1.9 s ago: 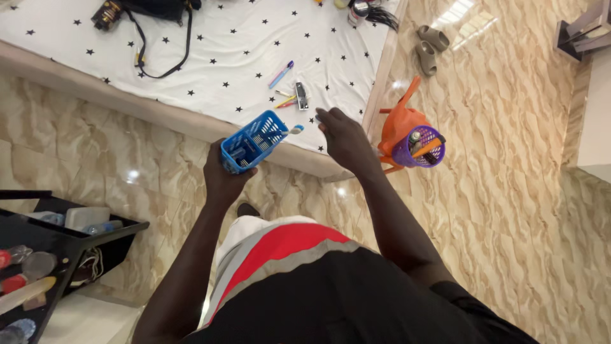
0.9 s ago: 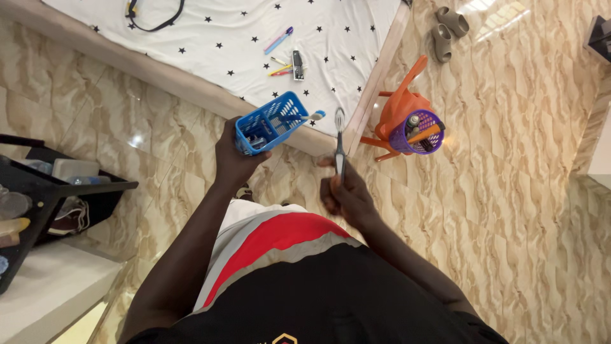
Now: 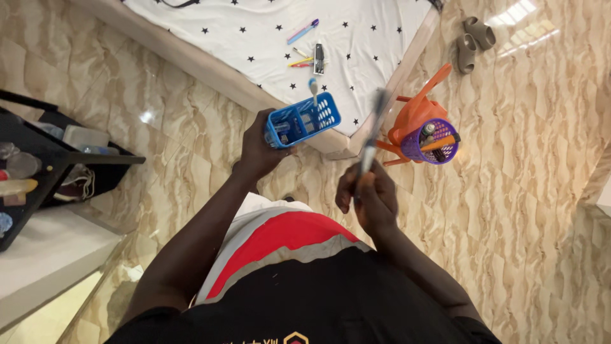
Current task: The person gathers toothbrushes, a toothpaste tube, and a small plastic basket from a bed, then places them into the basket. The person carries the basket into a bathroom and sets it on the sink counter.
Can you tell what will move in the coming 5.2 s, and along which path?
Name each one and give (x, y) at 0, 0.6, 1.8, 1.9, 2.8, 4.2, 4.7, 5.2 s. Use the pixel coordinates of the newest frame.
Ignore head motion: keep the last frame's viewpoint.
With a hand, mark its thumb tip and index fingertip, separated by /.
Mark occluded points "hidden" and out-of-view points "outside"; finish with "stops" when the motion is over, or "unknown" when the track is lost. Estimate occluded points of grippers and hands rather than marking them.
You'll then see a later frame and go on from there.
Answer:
blue plastic basket: (303, 120) (297, 90) (287, 109) (287, 108) (281, 110) stops
dark grey and white toothbrush: (369, 143) (328, 107) (319, 132) (317, 131) (307, 141) (319, 120) (322, 113) (327, 130)
left hand: (297, 149)/(279, 114) (289, 121)/(272, 82) (284, 137)/(269, 101) (284, 136)/(269, 99) (277, 140)/(258, 104) (279, 145)/(263, 112) stops
right hand: (368, 175)/(352, 179) (329, 133)/(322, 141) (331, 100)/(310, 123) (327, 100)/(307, 123) (316, 112)/(293, 130) (313, 120)/(324, 132) (320, 113)/(314, 128) (322, 112)/(311, 124)

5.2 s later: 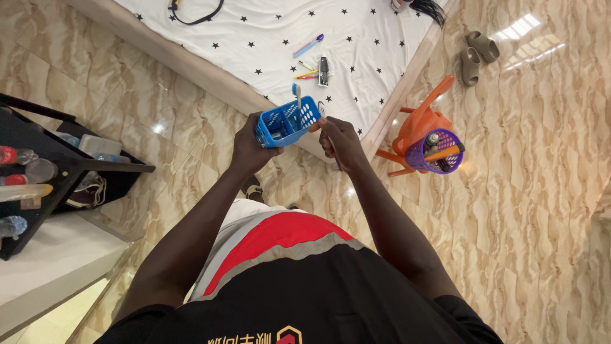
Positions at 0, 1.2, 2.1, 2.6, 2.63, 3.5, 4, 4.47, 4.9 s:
blue plastic basket: (287, 122) (288, 124) (310, 164) (301, 150) (300, 148) (279, 78) (266, 46) (264, 75) (250, 90)
dark grey and white toothbrush: (329, 137) (332, 138) (378, 131) (376, 108) (371, 107) (313, 104) (286, 83) (297, 87) (287, 85)
left hand: (284, 149)/(269, 117) (286, 151)/(270, 119) (300, 174)/(298, 143) (278, 150)/(292, 124) (277, 150)/(289, 123) (279, 112)/(257, 79) (260, 71)/(238, 45) (255, 83)/(249, 59) (245, 89)/(242, 69)
right hand: (324, 119)/(313, 131) (329, 117)/(323, 130) (384, 118)/(370, 123) (374, 114)/(364, 123) (369, 115)/(360, 122) (277, 112)/(305, 95) (295, 70)/(276, 74) (310, 62)/(282, 77) (285, 76)/(276, 71)

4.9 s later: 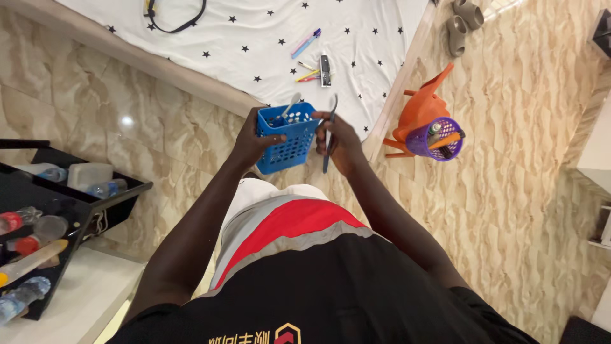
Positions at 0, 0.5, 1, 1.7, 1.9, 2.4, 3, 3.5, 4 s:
blue plastic basket: (286, 137) (280, 146) (270, 152) (285, 162) (283, 166) (281, 166) (285, 146) (298, 93) (349, 85)
dark grey and white toothbrush: (329, 134) (328, 121) (310, 125) (333, 108) (338, 99) (338, 126) (405, 93) (344, 101) (394, 86)
left hand: (284, 139)/(272, 113) (273, 147)/(261, 118) (266, 152)/(248, 121) (281, 155)/(272, 134) (281, 159)/(271, 136) (279, 161)/(266, 137) (284, 141)/(267, 118) (303, 97)/(269, 81) (352, 89)/(319, 71)
right hand: (328, 126)/(315, 119) (340, 92)/(323, 106) (317, 94)/(299, 110) (332, 100)/(319, 114) (335, 99)/(328, 113) (343, 91)/(318, 115) (369, 111)/(381, 79) (321, 127)/(344, 76) (388, 72)/(375, 74)

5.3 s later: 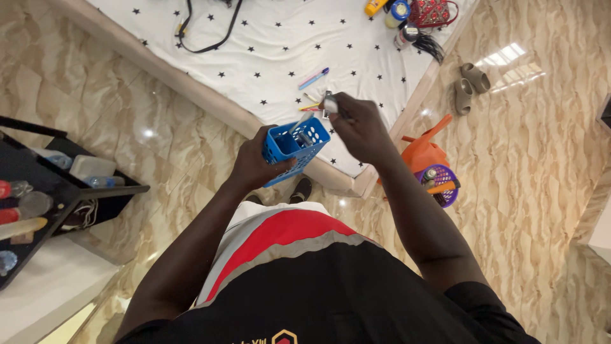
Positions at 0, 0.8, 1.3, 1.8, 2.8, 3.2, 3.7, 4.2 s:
blue plastic basket: (295, 146) (259, 146) (286, 129) (307, 131) (297, 128) (273, 145) (230, 192) (221, 203)
dark grey and white toothbrush: (330, 106) (278, 109) (304, 126) (312, 134) (306, 127) (285, 146) (241, 193) (232, 205)
pink toothbrush with blue bristles: (312, 78) (312, 78) (312, 78) (312, 78) (312, 40) (297, 88) (255, 174) (240, 191)
left hand: (294, 163)/(279, 130) (265, 165)/(243, 135) (292, 148)/(271, 129) (309, 146)/(294, 127) (300, 141)/(283, 124) (276, 165)/(259, 143) (236, 216)/(212, 195) (228, 225)/(199, 206)
right hand: (327, 115)/(322, 105) (273, 102)/(263, 99) (308, 111)/(308, 96) (330, 89)/(331, 88) (311, 41)/(304, 28) (287, 69)/(277, 82) (251, 152)/(236, 164) (237, 180)/(223, 188)

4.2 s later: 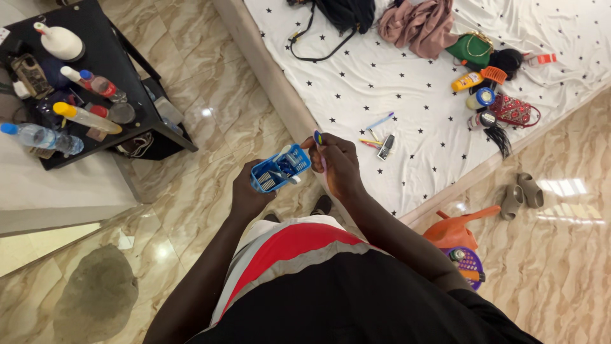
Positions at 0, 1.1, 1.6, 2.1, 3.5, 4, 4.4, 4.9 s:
blue plastic basket: (281, 169) (334, 166) (348, 168) (352, 165) (326, 168) (332, 187) (327, 181) (331, 178)
dark grey and white toothbrush: (289, 175) (341, 172) (355, 176) (358, 173) (336, 173) (341, 196) (336, 187) (338, 185)
pink toothbrush with blue bristles: (321, 153) (396, 133) (420, 140) (428, 134) (379, 153) (371, 165) (370, 160) (396, 152)
left hand: (277, 190)/(263, 163) (325, 186)/(319, 157) (338, 188)/(334, 158) (340, 185)/(338, 155) (322, 187)/(316, 155) (323, 206)/(322, 174) (315, 200)/(313, 169) (320, 199)/(317, 168)
right hand: (322, 144)/(305, 147) (389, 135)/(380, 132) (411, 142)/(399, 137) (418, 136)/(408, 137) (394, 133)/(365, 141) (384, 146)/(358, 148) (377, 141)/(353, 143) (364, 157)/(364, 136)

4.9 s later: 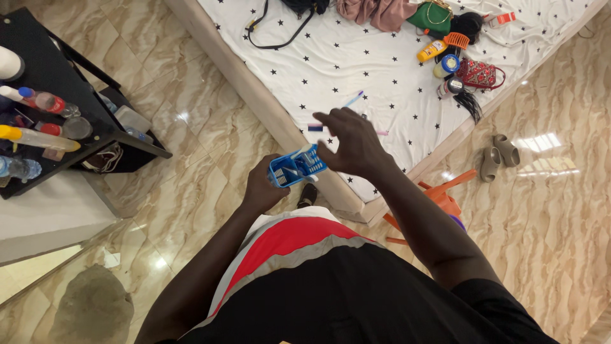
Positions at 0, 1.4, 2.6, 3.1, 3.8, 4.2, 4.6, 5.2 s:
blue plastic basket: (298, 166) (331, 122) (360, 105) (366, 104) (371, 113) (359, 118) (364, 116) (360, 109)
dark grey and white toothbrush: (305, 172) (337, 126) (365, 112) (371, 111) (380, 120) (375, 125) (370, 122) (366, 116)
pink toothbrush with blue bristles: (347, 131) (404, 84) (419, 77) (437, 57) (420, 83) (388, 104) (391, 77) (395, 70)
left hand: (289, 189)/(282, 158) (324, 143)/(318, 115) (349, 121)/(347, 93) (357, 122)/(354, 94) (364, 129)/(361, 102) (358, 134)/(352, 107) (356, 136)/(351, 108) (352, 129)/(346, 101)
right hand: (320, 141)/(317, 119) (425, 58)/(390, 61) (433, 56)/(407, 55) (437, 56)/(425, 50) (428, 68)/(423, 49) (394, 86)/(389, 74) (389, 80)/(394, 72) (393, 74)/(395, 63)

